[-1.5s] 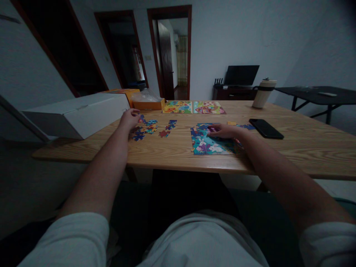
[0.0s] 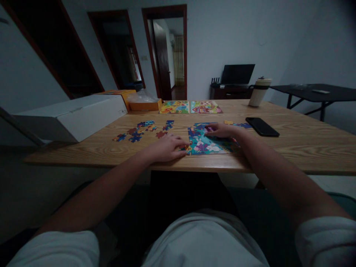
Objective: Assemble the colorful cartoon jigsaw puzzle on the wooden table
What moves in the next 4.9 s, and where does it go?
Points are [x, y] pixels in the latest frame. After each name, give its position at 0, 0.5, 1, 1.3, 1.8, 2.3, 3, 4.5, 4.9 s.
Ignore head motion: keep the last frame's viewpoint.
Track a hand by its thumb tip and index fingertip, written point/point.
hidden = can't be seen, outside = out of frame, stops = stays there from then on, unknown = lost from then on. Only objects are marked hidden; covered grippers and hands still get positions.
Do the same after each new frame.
orange and brown patterned puzzle piece: [150, 128] [150, 128] [150, 128] [150, 128] [150, 128] [154, 125] [184, 135] [185, 141] [185, 142]
left hand: [187, 154]/[190, 146] [188, 156]/[188, 152] [158, 122]/[159, 121] [146, 124]/[148, 122] [152, 133]/[155, 127] [161, 129]/[161, 123] [188, 139]/[191, 135] [190, 145]/[191, 143] [175, 123]/[178, 121]

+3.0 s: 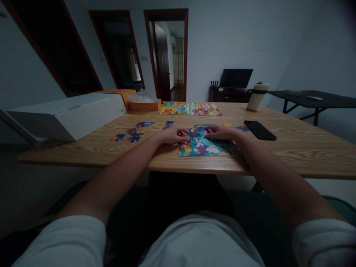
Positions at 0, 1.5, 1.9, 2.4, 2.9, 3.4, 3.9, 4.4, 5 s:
yellow and blue puzzle piece: [227, 125] [227, 125] [227, 125] [227, 125] [226, 123] [214, 123] [224, 125] [227, 126] [227, 127]
dark brown puzzle piece: hidden hidden hidden hidden hidden hidden hidden [137, 129] [145, 122]
left hand: [188, 141]/[191, 136] [189, 147]/[190, 145] [175, 124]/[178, 123] unknown
right hand: [204, 137]/[203, 132] [205, 137]/[203, 131] [204, 137]/[203, 131] [237, 115]/[238, 114] [223, 121]/[225, 124] [216, 119]/[214, 125] [227, 120]/[225, 124] [230, 123]/[229, 125] [229, 123]/[230, 125]

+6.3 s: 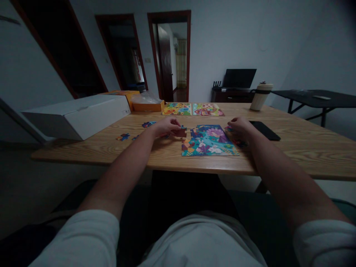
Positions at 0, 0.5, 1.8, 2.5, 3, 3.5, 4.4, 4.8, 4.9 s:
dark brown puzzle piece: [180, 132] [179, 134] [178, 143] [178, 143] [179, 143] [179, 142] [177, 136] [144, 135] [137, 134]
left hand: [181, 129]/[180, 127] [179, 132]/[181, 129] [181, 146]/[173, 140] [177, 147]/[176, 138] [177, 149]/[176, 143] [178, 150]/[181, 141] [177, 143]/[180, 134] unknown
right hand: [229, 124]/[230, 126] [228, 125]/[228, 126] [227, 126]/[228, 127] [221, 122]/[221, 123] [190, 149]/[186, 150] [190, 148]/[188, 151] [190, 148]/[188, 150] stops

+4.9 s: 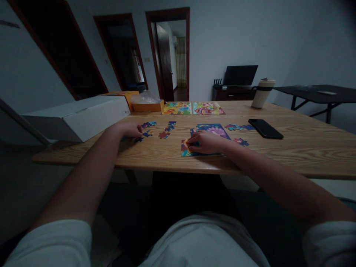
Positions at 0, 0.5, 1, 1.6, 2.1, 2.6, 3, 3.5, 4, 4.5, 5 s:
reddish-brown puzzle piece: [164, 135] [166, 135] [178, 137] [182, 134] [181, 133] [182, 134] [182, 136] [181, 135] [182, 136] [185, 135] [186, 134]
left hand: [145, 139]/[142, 138] [167, 142]/[171, 137] [175, 142]/[180, 139] [181, 135]/[184, 130] [184, 133]/[184, 130] [184, 134]/[184, 129] [180, 139]/[184, 131] [178, 139]/[183, 131] [180, 140]/[185, 136] [186, 139]/[190, 138] [185, 138]/[190, 130]
right hand: [190, 148]/[186, 148] [191, 148]/[186, 148] [195, 135]/[192, 134] [201, 131]/[199, 133] [202, 133]/[199, 134] [202, 134]/[199, 136] stops

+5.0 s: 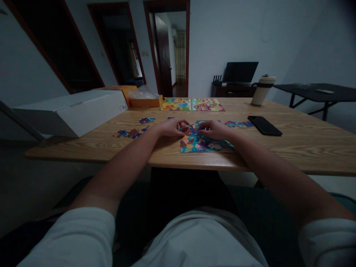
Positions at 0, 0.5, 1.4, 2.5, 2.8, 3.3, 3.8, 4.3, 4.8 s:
reddish-brown puzzle piece: [185, 131] [176, 139] [169, 127] [154, 132] hidden hidden hidden hidden hidden
blue and purple puzzle piece: hidden hidden hidden [169, 125] [168, 125] [181, 132] [181, 132] [174, 127] [173, 126]
left hand: [184, 135]/[189, 127] [174, 137]/[180, 131] [173, 124]/[172, 126] [156, 130]/[158, 128] [169, 128]/[169, 124] [186, 121]/[182, 125] [181, 137]/[184, 132] [177, 130]/[172, 128] [176, 128]/[172, 128]
right hand: [199, 132]/[198, 134] [201, 130]/[200, 132] [201, 130]/[200, 132] [230, 113]/[228, 115] [221, 118]/[221, 120] [207, 126]/[206, 126] [223, 112]/[222, 113] [249, 121]/[245, 119] [249, 128]/[242, 125]

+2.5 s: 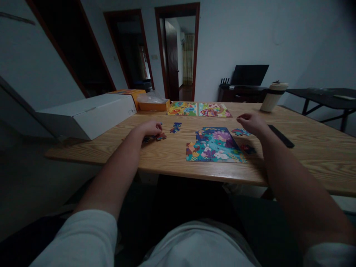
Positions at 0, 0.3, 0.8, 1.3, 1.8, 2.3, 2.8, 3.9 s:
blue and purple puzzle piece: [175, 130] [175, 130] [187, 137] [188, 138] [181, 132] stops
dark blue puzzle piece: [257, 133] [257, 133] [257, 133] [257, 133] [257, 133] [256, 132] [244, 129] [245, 130]
left hand: [163, 134]/[164, 132] [176, 132]/[175, 129] [192, 127]/[189, 130] [187, 142]/[190, 137] [183, 135]/[179, 133] [182, 133]/[178, 133] [182, 133]/[179, 133] [159, 108]/[159, 106]
right hand: [238, 120]/[236, 121] [229, 124]/[228, 126] [213, 132]/[213, 132] [231, 119]/[229, 120] [257, 129]/[254, 126] [258, 136]/[250, 132] [245, 125]/[242, 126] [246, 125]/[248, 129]

